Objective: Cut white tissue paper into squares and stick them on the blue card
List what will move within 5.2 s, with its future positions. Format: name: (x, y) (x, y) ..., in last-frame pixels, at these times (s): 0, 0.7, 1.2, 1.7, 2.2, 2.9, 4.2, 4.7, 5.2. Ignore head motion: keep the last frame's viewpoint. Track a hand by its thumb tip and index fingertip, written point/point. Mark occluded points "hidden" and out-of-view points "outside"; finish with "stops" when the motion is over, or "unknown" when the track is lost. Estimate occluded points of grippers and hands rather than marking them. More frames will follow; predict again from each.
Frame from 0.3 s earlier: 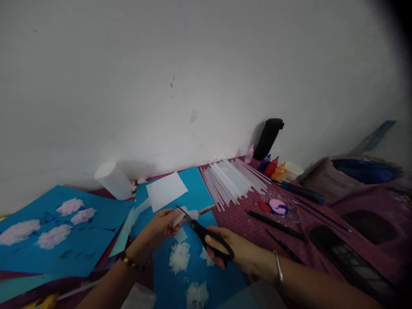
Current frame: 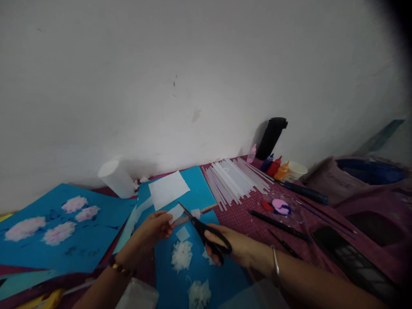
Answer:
long white tissue strip: (142, 209) (142, 209) (142, 209) (140, 210) (138, 212) (157, 223) (172, 227) (172, 223) hidden
left hand: (175, 214)/(172, 222) (180, 211)/(178, 218) (179, 212)/(175, 220) (153, 211)/(157, 207) (128, 219)/(129, 220) (166, 209)/(161, 214) (179, 221)/(180, 221) (175, 215)/(175, 221) unknown
right hand: (206, 231)/(205, 240) (203, 234)/(202, 240) (203, 229)/(200, 238) (210, 223)/(201, 238) (210, 219)/(202, 235) (215, 234)/(207, 244) (203, 249)/(201, 241) (203, 240)/(205, 239) (209, 231)/(207, 238)

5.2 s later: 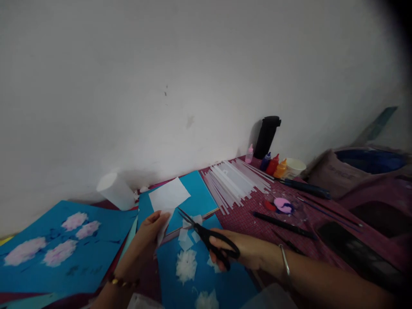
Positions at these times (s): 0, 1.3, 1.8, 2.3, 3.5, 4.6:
long white tissue strip: hidden (166, 219) (173, 217) hidden (184, 218) (185, 212)

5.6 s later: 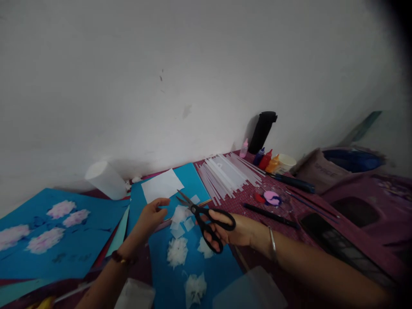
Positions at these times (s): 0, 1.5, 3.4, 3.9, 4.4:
black-handled scissors: (196, 211) (235, 209) (226, 197) stops
left hand: (168, 211)/(170, 202) (236, 287)/(235, 282) unknown
right hand: (212, 209)/(203, 228) (273, 239)/(254, 240) (236, 221)/(232, 208) unknown

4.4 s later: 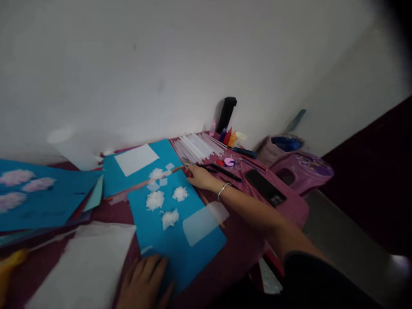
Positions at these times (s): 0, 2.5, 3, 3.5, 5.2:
black-handled scissors: (201, 167) (207, 185) (183, 213) stops
white tissue sheet: (205, 222) hidden hidden (143, 207) (151, 207)
right hand: (189, 181)/(187, 177) (214, 195)/(200, 179) (194, 228)/(178, 213) (188, 231)/(176, 215) (192, 226)/(181, 225)

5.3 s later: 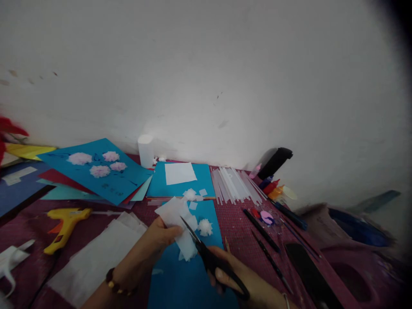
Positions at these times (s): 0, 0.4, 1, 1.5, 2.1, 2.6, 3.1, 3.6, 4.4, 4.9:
black-handled scissors: (202, 248) (200, 247) (201, 250) (201, 252) (200, 255) (199, 255) (200, 234) (203, 235) (209, 246) (192, 253)
white tissue sheet: (178, 224) (180, 226) (181, 226) (180, 233) (180, 236) (175, 235) (183, 205) (189, 207) (189, 217) (175, 248)
left hand: (186, 229)/(187, 214) (191, 233)/(189, 223) (180, 217)/(182, 205) (186, 236)/(186, 221) (180, 224)/(179, 223) (180, 221)/(178, 222) (184, 200)/(181, 194) (193, 200)/(188, 196) (195, 212)/(190, 206) (178, 257)/(174, 256)
right hand: (217, 279)/(202, 265) (214, 277)/(200, 257) (213, 282)/(200, 260) (215, 286)/(201, 268) (217, 293)/(202, 274) (214, 292)/(200, 271) (219, 279)/(198, 263) (216, 276)/(201, 258) (228, 288)/(206, 275) (205, 291)/(192, 282)

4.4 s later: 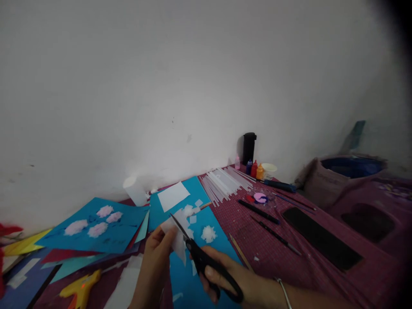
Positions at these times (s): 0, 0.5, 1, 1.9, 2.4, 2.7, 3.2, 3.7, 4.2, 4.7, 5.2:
black-handled scissors: (193, 248) (185, 261) (189, 277) (197, 217) (197, 213) stops
white tissue sheet: (177, 233) (172, 264) (140, 270) (174, 220) (178, 215) (175, 211) (177, 215) (180, 216) (176, 207) (182, 215) (179, 221)
left hand: (178, 226)/(177, 223) (175, 271)/(175, 272) (142, 260)/(142, 259) (179, 214)/(180, 214) (183, 209)/(181, 212) (180, 206)/(175, 211) (184, 206)/(181, 211) (186, 205)/(184, 210) (178, 202)/(175, 206) (185, 208)/(182, 213) (184, 211)/(181, 215)
right hand: (207, 272)/(201, 273) (197, 285)/(194, 286) (209, 300)/(199, 300) (204, 224)/(204, 230) (204, 217)/(206, 226) (205, 213)/(206, 223) (202, 217)/(206, 224) (202, 215)/(207, 223) (205, 214)/(205, 223) (203, 218)/(206, 225) (203, 215)/(208, 224)

